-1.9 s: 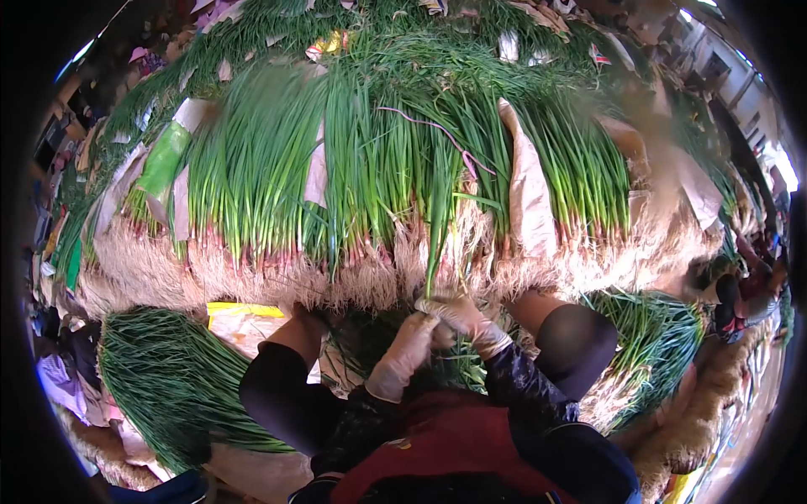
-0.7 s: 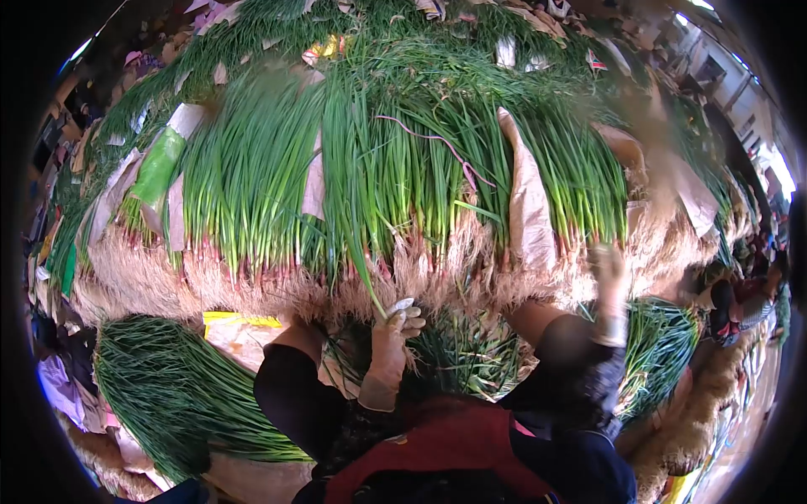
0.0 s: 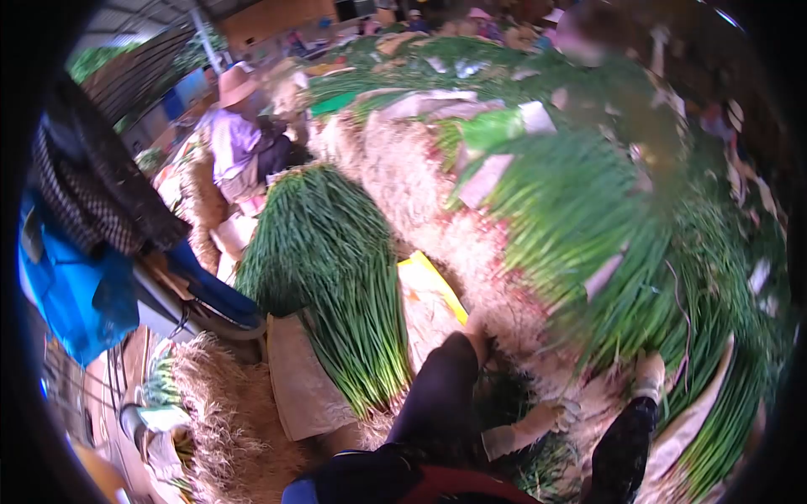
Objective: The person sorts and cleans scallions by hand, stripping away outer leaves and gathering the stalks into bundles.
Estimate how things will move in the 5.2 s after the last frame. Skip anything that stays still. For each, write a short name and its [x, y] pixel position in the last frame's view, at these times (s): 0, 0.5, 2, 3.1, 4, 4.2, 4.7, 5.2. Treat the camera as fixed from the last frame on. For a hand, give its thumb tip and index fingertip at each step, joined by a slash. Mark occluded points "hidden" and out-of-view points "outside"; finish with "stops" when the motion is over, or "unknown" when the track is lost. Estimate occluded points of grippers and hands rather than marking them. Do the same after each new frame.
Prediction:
bunch of green scallions: [585, 374] [579, 380] [571, 334] [556, 329] [565, 335] [562, 334] [581, 349] [585, 369]
left hand: [565, 412]/[577, 410] [566, 425]/[566, 436] [564, 411]/[563, 423] [565, 408]/[574, 407] [570, 421]/[576, 423] [569, 411]/[573, 412] [574, 424]/[588, 420] [573, 437]/[574, 443]
right hand: [642, 347]/[649, 355] [575, 410]/[576, 414] [657, 368]/[658, 365] [630, 349]/[635, 356] [641, 355]/[643, 365] [630, 370]/[634, 368] [572, 448]/[577, 457] [587, 430]/[584, 420]

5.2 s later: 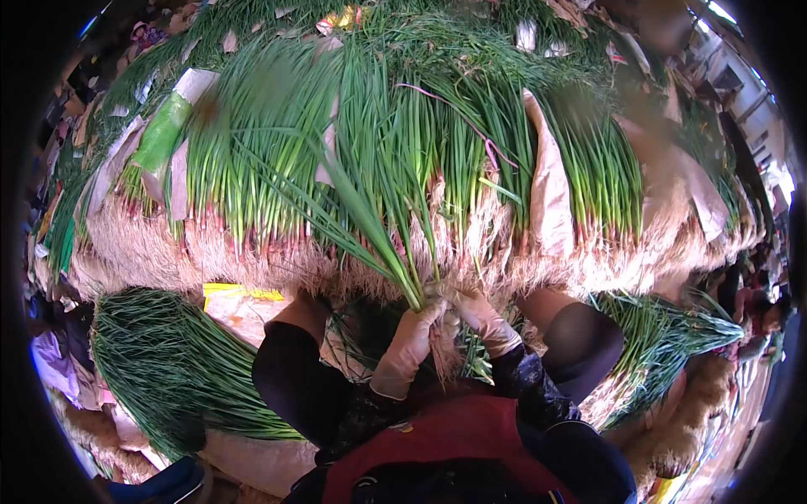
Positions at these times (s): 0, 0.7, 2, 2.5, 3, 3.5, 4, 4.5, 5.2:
bunch of green scallions: [378, 246] [372, 245] [420, 251] [434, 246] [366, 244] [381, 242] [394, 246] [352, 244] [385, 255]
left hand: [436, 304]/[446, 305] [427, 305]/[436, 291] [452, 312]/[465, 316] [476, 325]/[482, 315] [431, 303]/[437, 293] [436, 298]/[440, 289] [443, 310]/[448, 311] [410, 295]/[416, 284] [439, 309]/[442, 305]
right hand: [441, 287]/[431, 281] [441, 303]/[450, 305] [472, 274]/[471, 279] [543, 286]/[538, 287] [585, 270]/[584, 271] [440, 268]/[442, 263] [442, 278]/[450, 279] [452, 293]/[459, 296] [442, 260]/[440, 264]

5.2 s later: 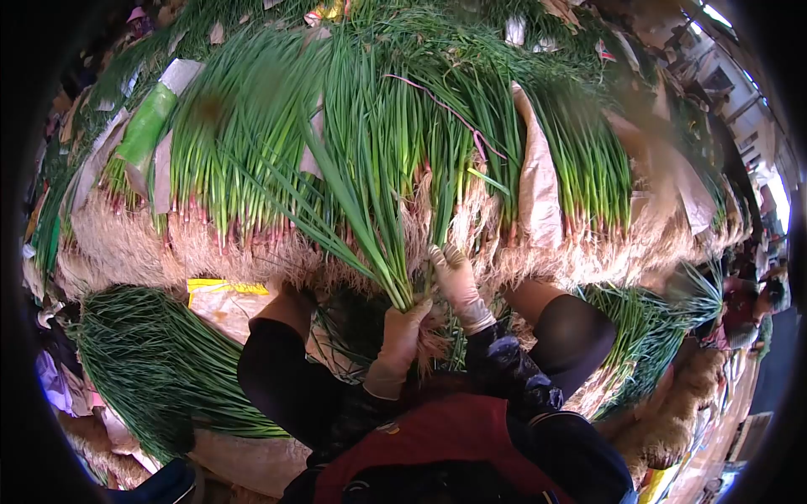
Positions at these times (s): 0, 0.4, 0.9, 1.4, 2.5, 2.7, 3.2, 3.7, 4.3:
bunch of green scallions: [372, 246] [369, 248] [365, 244] [359, 243] [395, 246] [393, 244] [389, 233] [345, 233] [381, 240]
left hand: [427, 301]/[431, 297] [423, 297]/[430, 304] [419, 299]/[433, 297] [394, 294]/[410, 284] [430, 304]/[447, 302] [425, 301]/[444, 301] [428, 302]/[435, 307] [415, 296]/[417, 281] [435, 304]/[435, 300]
right hand: [430, 251]/[428, 256] [426, 250]/[422, 252] [423, 266]/[414, 277] [436, 310]/[439, 303] [455, 297]/[457, 292] [442, 328]/[435, 323] [425, 274]/[417, 270] [436, 207]/[445, 211] [434, 263]/[443, 257]

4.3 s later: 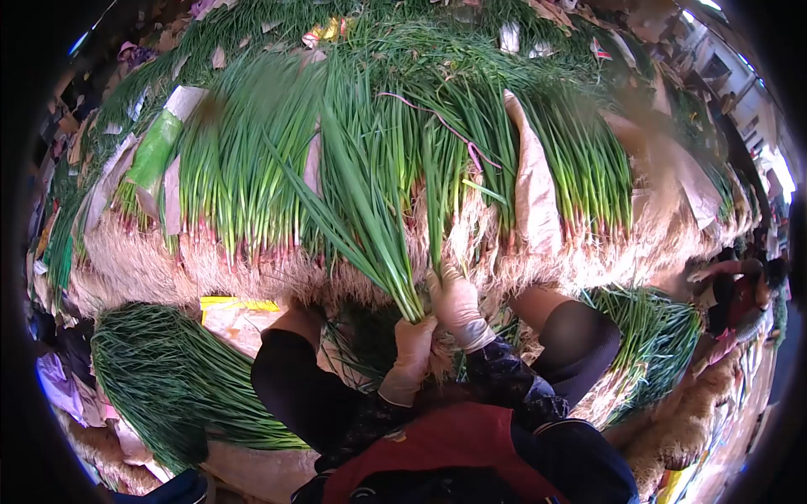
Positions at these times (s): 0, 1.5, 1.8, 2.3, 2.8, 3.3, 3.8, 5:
bunch of green scallions: [381, 255] [392, 247] [403, 248] [370, 246] [356, 245] [350, 248] [350, 253] [363, 264]
clump of untrimmed scallions: hidden [533, 175] [533, 175] [533, 175] [526, 175] [426, 199] [414, 206] [415, 213]
left hand: [435, 314]/[435, 310] [439, 314]/[442, 318] [439, 323]/[441, 314] [419, 316]/[427, 296] [413, 319]/[418, 296] [404, 306]/[406, 289] [404, 309]/[408, 296] [412, 316]/[419, 304]
right hand: [431, 274]/[440, 268] [430, 270]/[427, 269] [439, 299]/[436, 293] [552, 202]/[561, 190] [508, 219]/[540, 190] [466, 233]/[470, 208] [441, 234]/[446, 233] [429, 253]/[434, 251]

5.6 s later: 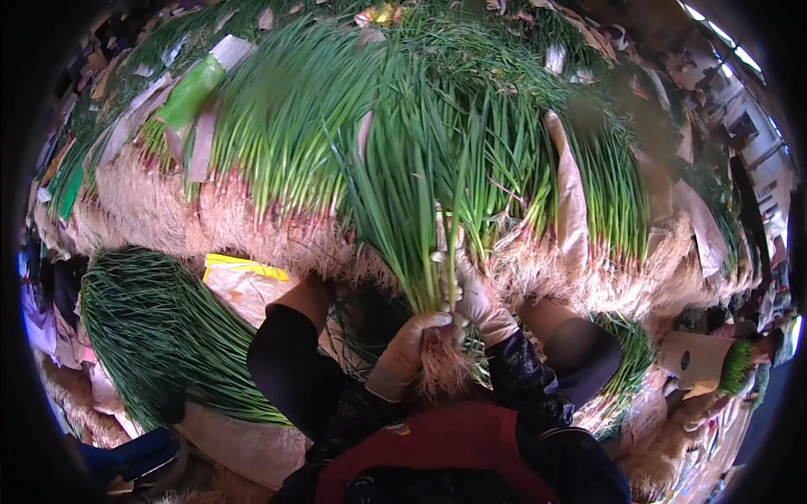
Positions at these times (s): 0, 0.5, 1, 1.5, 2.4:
left hand: [446, 317]/[459, 317] [445, 315]/[449, 311] [431, 323]/[443, 310] [449, 308]/[453, 296] [456, 316]/[459, 317]
right hand: [457, 265]/[447, 259] [440, 282]/[436, 265] [436, 302]/[432, 304] [459, 279]/[462, 279] [455, 272]/[453, 268]

